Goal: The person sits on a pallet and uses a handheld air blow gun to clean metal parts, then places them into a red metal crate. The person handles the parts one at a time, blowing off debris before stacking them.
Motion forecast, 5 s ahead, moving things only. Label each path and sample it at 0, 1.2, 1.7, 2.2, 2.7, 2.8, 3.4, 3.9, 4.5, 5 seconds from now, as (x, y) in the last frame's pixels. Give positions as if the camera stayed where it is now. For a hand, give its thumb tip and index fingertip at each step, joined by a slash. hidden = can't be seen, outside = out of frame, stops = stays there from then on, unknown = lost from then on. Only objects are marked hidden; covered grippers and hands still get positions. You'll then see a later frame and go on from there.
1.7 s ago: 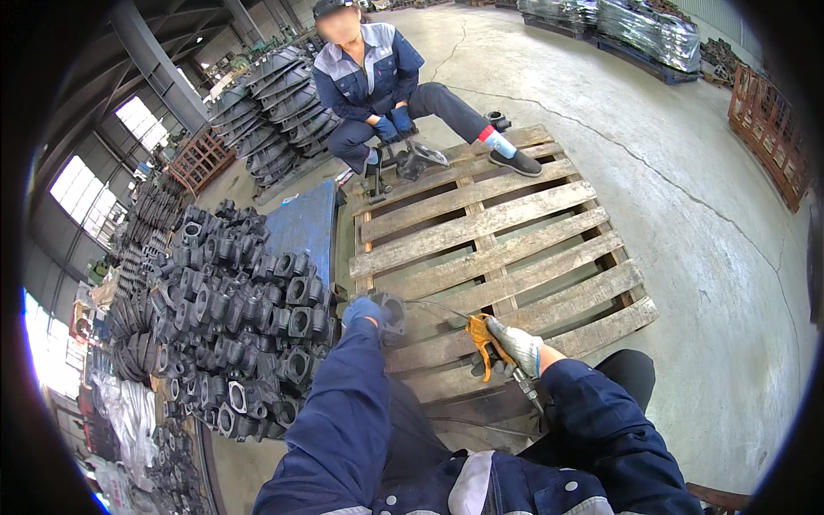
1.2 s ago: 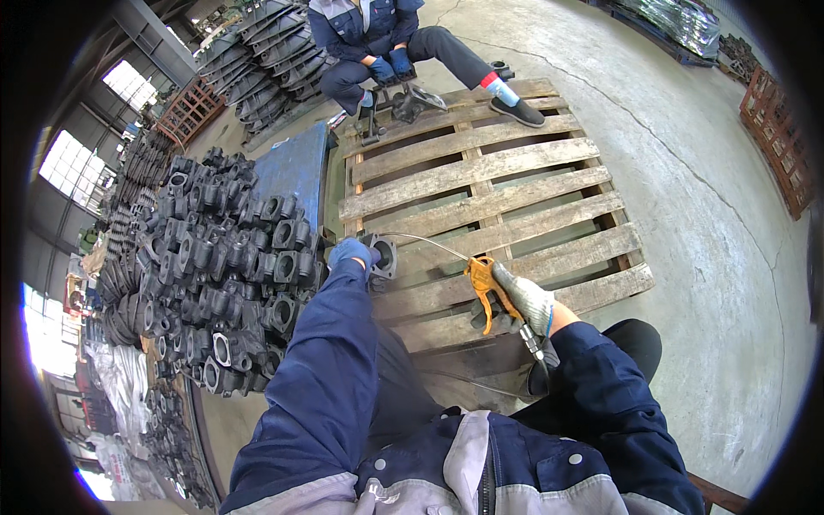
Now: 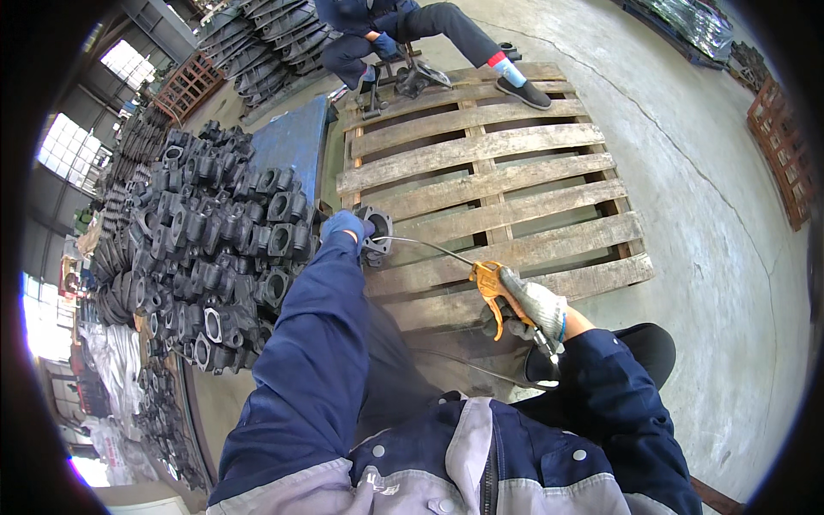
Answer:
orange air blow gun: (491, 279) (476, 283) (488, 282) (473, 284) (488, 273) (489, 272) (474, 260) (498, 277) (475, 284) (476, 289)
dark cast metal housing: (375, 234) (373, 231) (370, 234) (365, 234) (363, 237) (359, 240) (354, 238) (380, 243) stops
left hand: (370, 230)/(350, 226) (368, 231)/(350, 227) (361, 229)/(344, 228) (358, 231)/(339, 228) (350, 237)/(338, 233) (343, 237)/(333, 230) (330, 236)/(328, 239) (358, 250)/(357, 261) (344, 225)/(349, 236) (335, 232)/(338, 239)
right hand: (504, 270)/(495, 305) (485, 270)/(488, 317) (500, 270)/(495, 312) (483, 274)/(488, 320) (501, 263)/(499, 311) (501, 263)/(500, 310) (484, 254)/(487, 300) (508, 269)/(507, 311) (481, 275)/(486, 315) (483, 282)/(493, 321)

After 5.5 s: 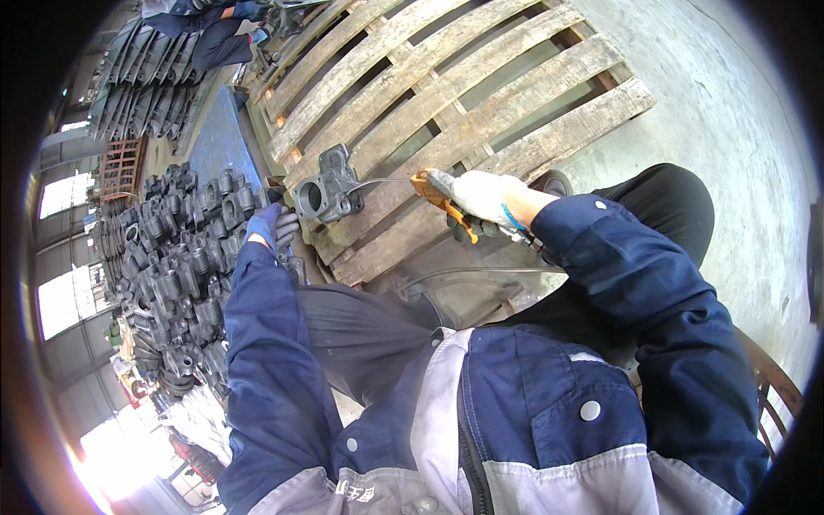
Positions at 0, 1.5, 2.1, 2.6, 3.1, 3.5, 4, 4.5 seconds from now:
orange air blow gun: (430, 188) (350, 191) (354, 199) (360, 208) (350, 253) (358, 253) (360, 238) (362, 238)
left hand: (278, 204)/(287, 208) (403, 236)/(410, 228) (423, 224)/(425, 220) (480, 238)/(487, 224) (489, 235)/(503, 224) (489, 246)/(501, 231) (464, 238)/(468, 225) (465, 231)/(466, 220)
right hand: (431, 177)/(459, 217) (398, 150)/(408, 171) (392, 174)/(424, 192) (406, 201)/(417, 191) (395, 237)/(398, 225) (396, 237)/(406, 221) (423, 226)/(437, 196) (427, 236)/(443, 214)

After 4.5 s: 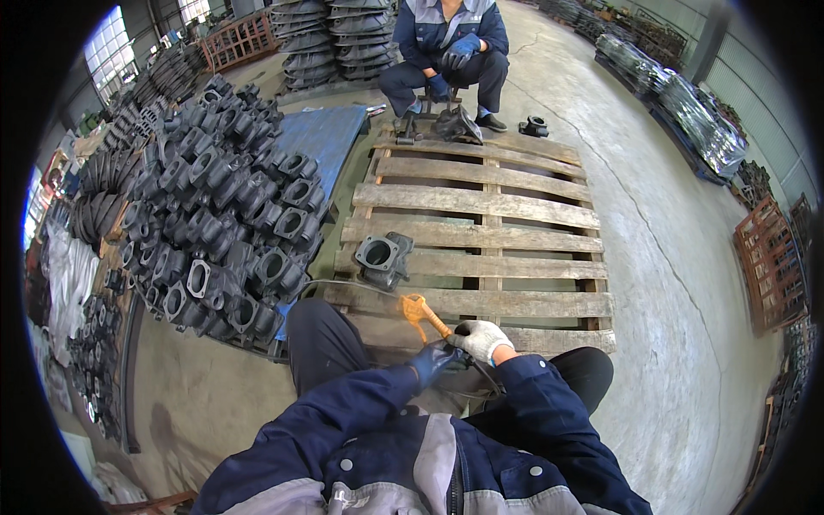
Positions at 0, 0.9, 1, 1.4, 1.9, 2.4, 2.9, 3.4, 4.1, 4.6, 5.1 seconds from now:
orange air blow gun: (417, 309) (433, 282) (436, 278) (442, 268) (416, 306) stops
left hand: (459, 357)/(464, 351) (460, 370)/(460, 370) (458, 372)/(458, 369) (455, 373)/(453, 369) (455, 377)/(451, 371) (445, 374)/(443, 367) (384, 314)/(390, 302) (443, 342)/(449, 327) (424, 333)/(428, 333) (433, 329)/(434, 326) (372, 290)/(391, 288)
right hand: (449, 341)/(461, 336) (460, 315)/(464, 314) (463, 311)/(464, 313) (467, 305)/(467, 307) (443, 327)/(450, 330) (459, 323)/(466, 322) (468, 288)/(469, 286) (479, 282)/(474, 275) (436, 329)/(440, 315) (446, 321)/(462, 306) (405, 375)/(398, 358)

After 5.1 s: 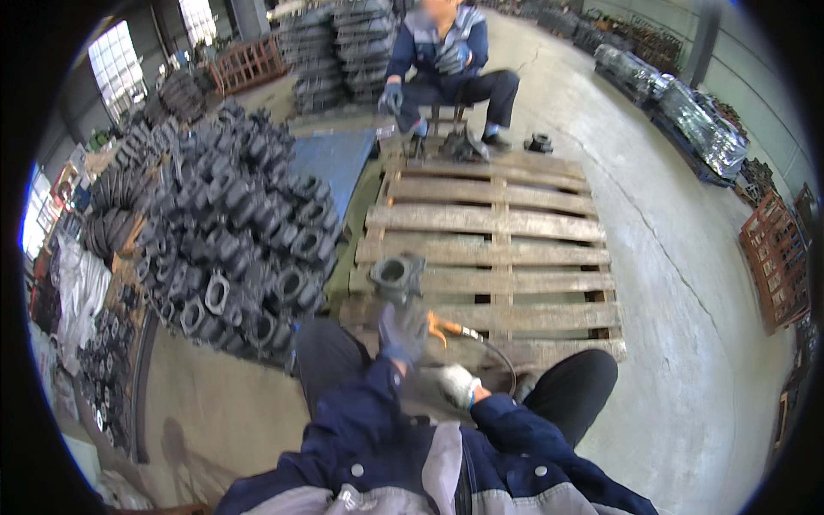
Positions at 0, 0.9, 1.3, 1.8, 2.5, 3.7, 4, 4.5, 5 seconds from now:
left hand: (388, 306)/(406, 304) (399, 311)/(407, 305) (420, 314)/(435, 316) (421, 319)/(436, 324) (466, 363)/(475, 369) (455, 387)/(456, 396) stops
right hand: (421, 386)/(414, 370) (410, 390)/(409, 388) (409, 399)/(408, 393) (437, 354)/(435, 360) (480, 308)/(473, 309) (438, 370)/(440, 367) (440, 369)/(441, 368) (442, 369)/(442, 367) (446, 375)/(445, 370)

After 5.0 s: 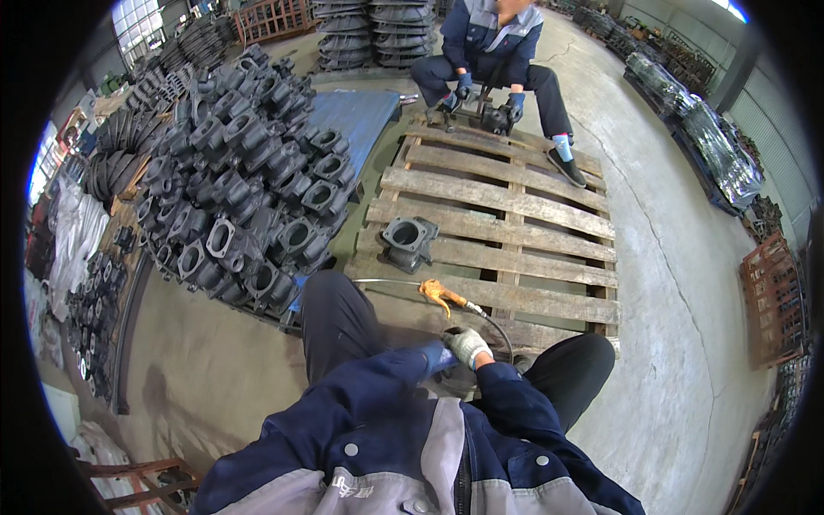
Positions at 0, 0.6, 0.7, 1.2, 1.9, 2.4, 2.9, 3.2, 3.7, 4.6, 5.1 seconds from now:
left hand: (457, 361)/(457, 368) (461, 357)/(460, 366) (463, 356)/(462, 365) (466, 359)/(460, 365) (466, 358)/(461, 362) (458, 362)/(458, 365) (457, 359)/(457, 363) (456, 360)/(456, 366) (457, 336)/(448, 341) (418, 276)/(410, 282) (417, 275)/(411, 280)
right hand: (446, 347)/(446, 342) (448, 336)/(447, 335) (450, 337)/(448, 335) (449, 335)/(451, 335) (449, 340)/(447, 341) (448, 338)/(445, 338) (447, 340)/(445, 339) (449, 340)/(448, 340) (460, 298)/(457, 305) (465, 311)/(470, 308) (477, 309)/(480, 312)

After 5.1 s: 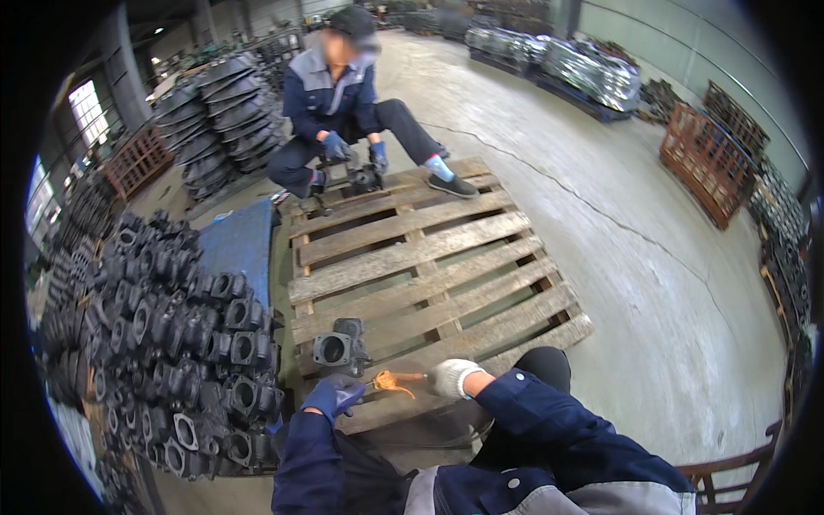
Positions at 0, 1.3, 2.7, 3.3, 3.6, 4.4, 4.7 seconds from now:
dark cast metal housing: (340, 348) (338, 345) (531, 340) (629, 351) (604, 320) (574, 335) (581, 334)
left hand: (361, 386)/(360, 390) (403, 435)/(392, 432) (313, 469)/(324, 472) outside outside outside outside
right hand: (432, 385)/(437, 383) (334, 367)/(329, 347) (481, 327)/(507, 320) (622, 321)/(638, 317) (595, 285)/(611, 287) (586, 324)/(594, 317) (582, 326)/(601, 324)

